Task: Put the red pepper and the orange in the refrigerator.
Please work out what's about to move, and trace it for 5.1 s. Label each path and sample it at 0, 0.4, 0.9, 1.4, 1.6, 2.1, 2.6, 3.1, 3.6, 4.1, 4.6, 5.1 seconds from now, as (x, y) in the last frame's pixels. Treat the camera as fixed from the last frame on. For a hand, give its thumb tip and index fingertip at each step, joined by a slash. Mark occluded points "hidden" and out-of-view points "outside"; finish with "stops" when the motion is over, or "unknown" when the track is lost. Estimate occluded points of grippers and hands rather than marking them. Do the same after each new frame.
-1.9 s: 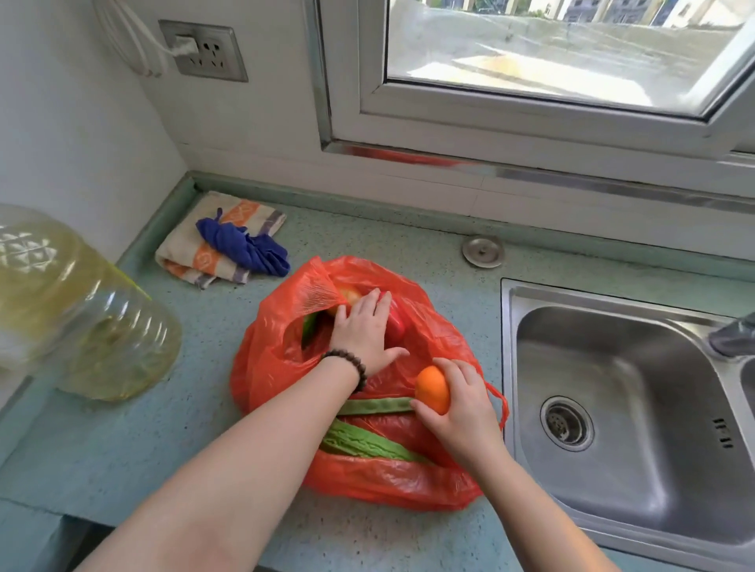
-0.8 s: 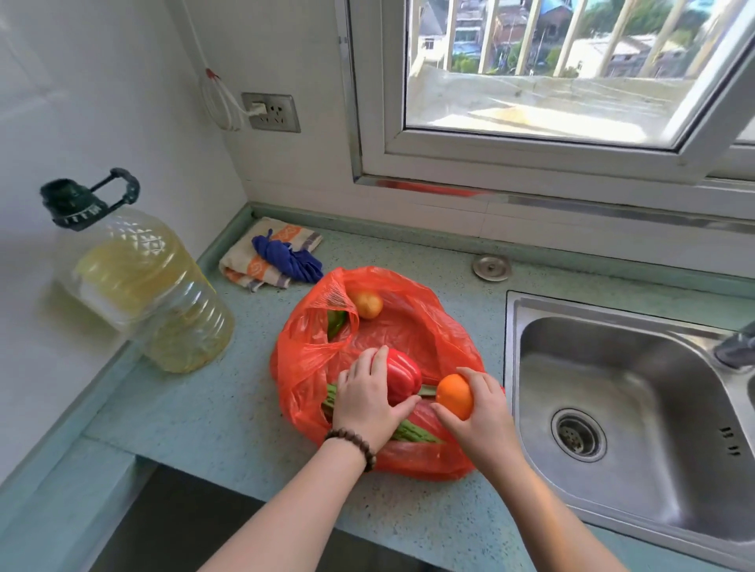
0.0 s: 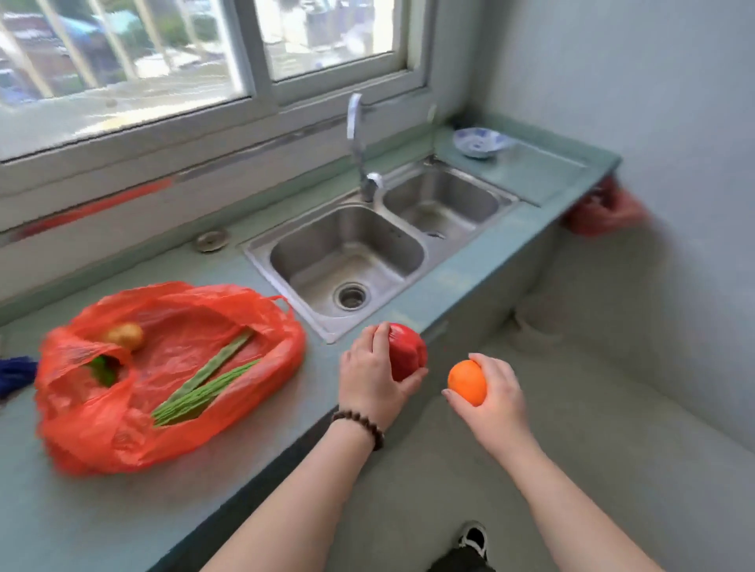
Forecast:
red bell pepper: (403, 351) (681, 435) outside hidden hidden hidden hidden hidden hidden hidden hidden hidden
orange: (467, 382) (675, 499) outside outside outside hidden hidden hidden hidden hidden hidden hidden
left hand: (425, 369)/(388, 325) (710, 472)/(675, 391) outside unknown
right hand: (444, 393)/(465, 356) (724, 519)/outside outside unknown

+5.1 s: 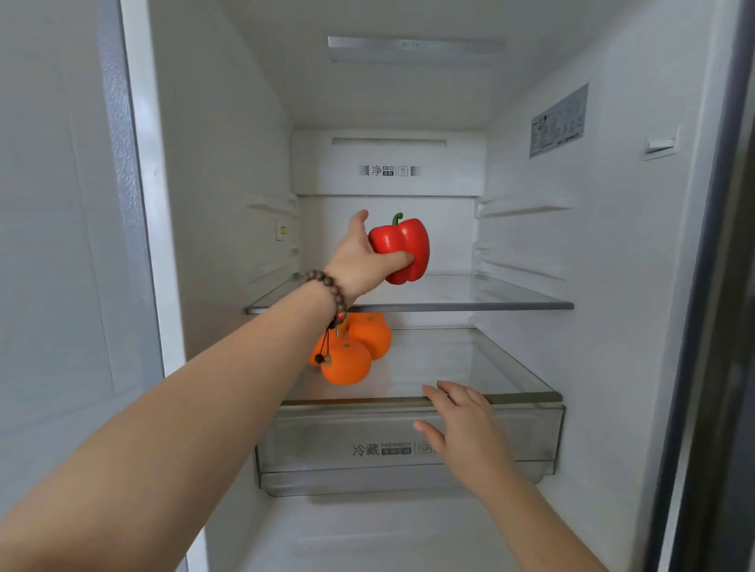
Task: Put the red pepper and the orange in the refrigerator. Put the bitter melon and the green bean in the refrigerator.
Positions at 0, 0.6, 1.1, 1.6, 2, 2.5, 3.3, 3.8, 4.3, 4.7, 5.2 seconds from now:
red bell pepper: (401, 250) (465, 245) (468, 259) (469, 259) (479, 259) (479, 259) hidden hidden hidden hidden hidden
left hand: (409, 254)/(374, 215) (474, 252)/(457, 237) (480, 264)/(458, 253) (474, 242)/(436, 234) (463, 256)/(439, 228) (416, 410)/(382, 352) unknown
right hand: (415, 415)/(422, 379) (441, 402)/(458, 390) (443, 404)/(462, 389) (441, 407)/(459, 390) (448, 402)/(461, 379) (449, 459)/(459, 414) unknown

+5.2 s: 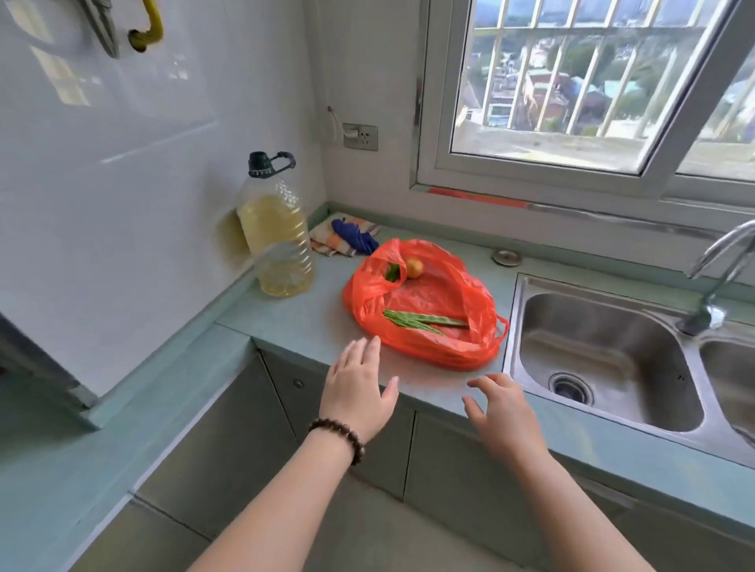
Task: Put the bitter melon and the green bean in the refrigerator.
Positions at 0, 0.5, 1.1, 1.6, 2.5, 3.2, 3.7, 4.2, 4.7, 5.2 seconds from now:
bitter melon: (407, 322) (407, 322) (415, 340) (414, 329) (453, 244) outside hidden hidden hidden hidden
flat green bean: (429, 318) (429, 318) (415, 318) (424, 300) (521, 208) outside hidden hidden hidden hidden
left hand: (395, 370)/(374, 329) (407, 307)/(402, 285) (402, 331)/(409, 310) (391, 319)/(397, 300) (424, 261)/(424, 243) outside unknown
right hand: (465, 393)/(469, 378) (443, 319)/(446, 312) (435, 321)/(432, 312) (439, 307)/(441, 301) (508, 225)/(517, 220) outside unknown

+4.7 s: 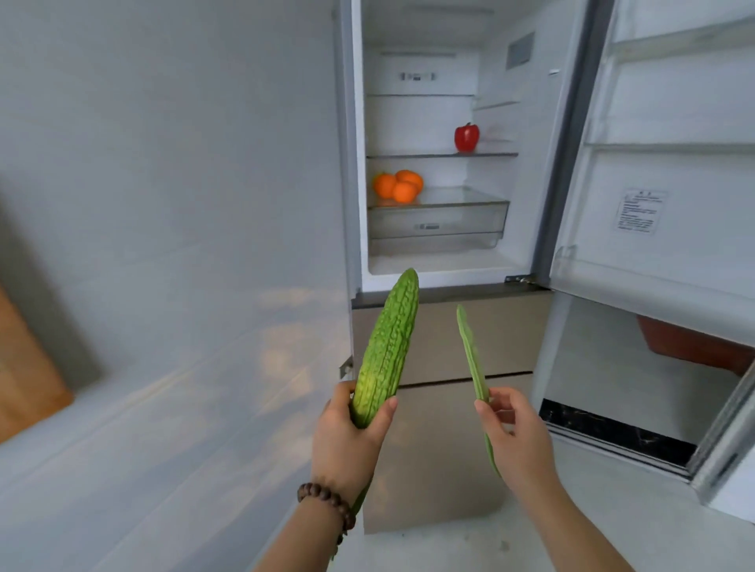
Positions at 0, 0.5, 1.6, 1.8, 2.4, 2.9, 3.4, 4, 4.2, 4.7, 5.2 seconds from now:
bitter melon: (385, 354) (440, 252) (395, 125) (395, 140) (395, 144) (389, 145) stops
flat green bean: (477, 375) (494, 273) (469, 139) (461, 133) (459, 112) (419, 124) (401, 151) stops
left hand: (393, 398)/(374, 394) (448, 272)/(435, 273) (407, 126)/(393, 117) (409, 133)/(393, 129) (393, 147)/(389, 137) (394, 149)/(389, 140) (395, 146)/(387, 142) (394, 146)/(387, 143) (396, 149)/(387, 140) (405, 176)/(386, 153) (441, 240)/(417, 222)
right hand: (476, 400)/(479, 401) (493, 290)/(495, 286) (470, 158)/(471, 153) (463, 152)/(463, 147) (461, 129)/(462, 123) (434, 128)/(429, 122) (410, 146)/(400, 144) (406, 149)/(397, 141) (411, 136)/(409, 134) (440, 164)/(442, 153) (468, 251)/(465, 242)

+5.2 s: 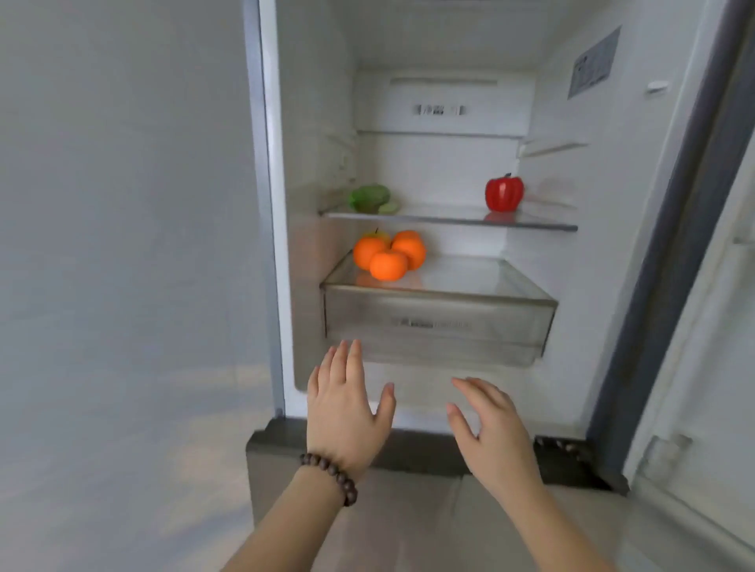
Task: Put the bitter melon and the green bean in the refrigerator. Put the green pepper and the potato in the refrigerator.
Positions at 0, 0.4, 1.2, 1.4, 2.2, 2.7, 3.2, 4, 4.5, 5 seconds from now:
left hand: (392, 379)/(359, 336) outside unknown
right hand: (448, 404)/(451, 380) outside unknown

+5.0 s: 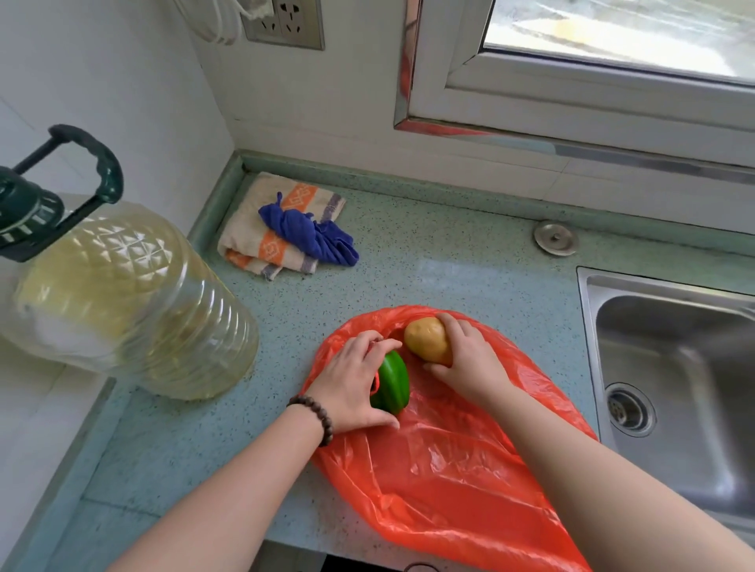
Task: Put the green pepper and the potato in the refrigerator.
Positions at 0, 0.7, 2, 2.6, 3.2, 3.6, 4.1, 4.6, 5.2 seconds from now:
green bell pepper: (389, 381) (370, 379) (735, 445) hidden hidden hidden hidden hidden hidden
potato: (429, 340) (452, 372) outside hidden hidden hidden hidden hidden hidden
left hand: (403, 425)/(398, 341) (392, 419)/(350, 349) (743, 500)/(710, 365) unknown
right hand: (423, 366)/(440, 312) (444, 399)/(464, 341) (727, 566)/outside unknown

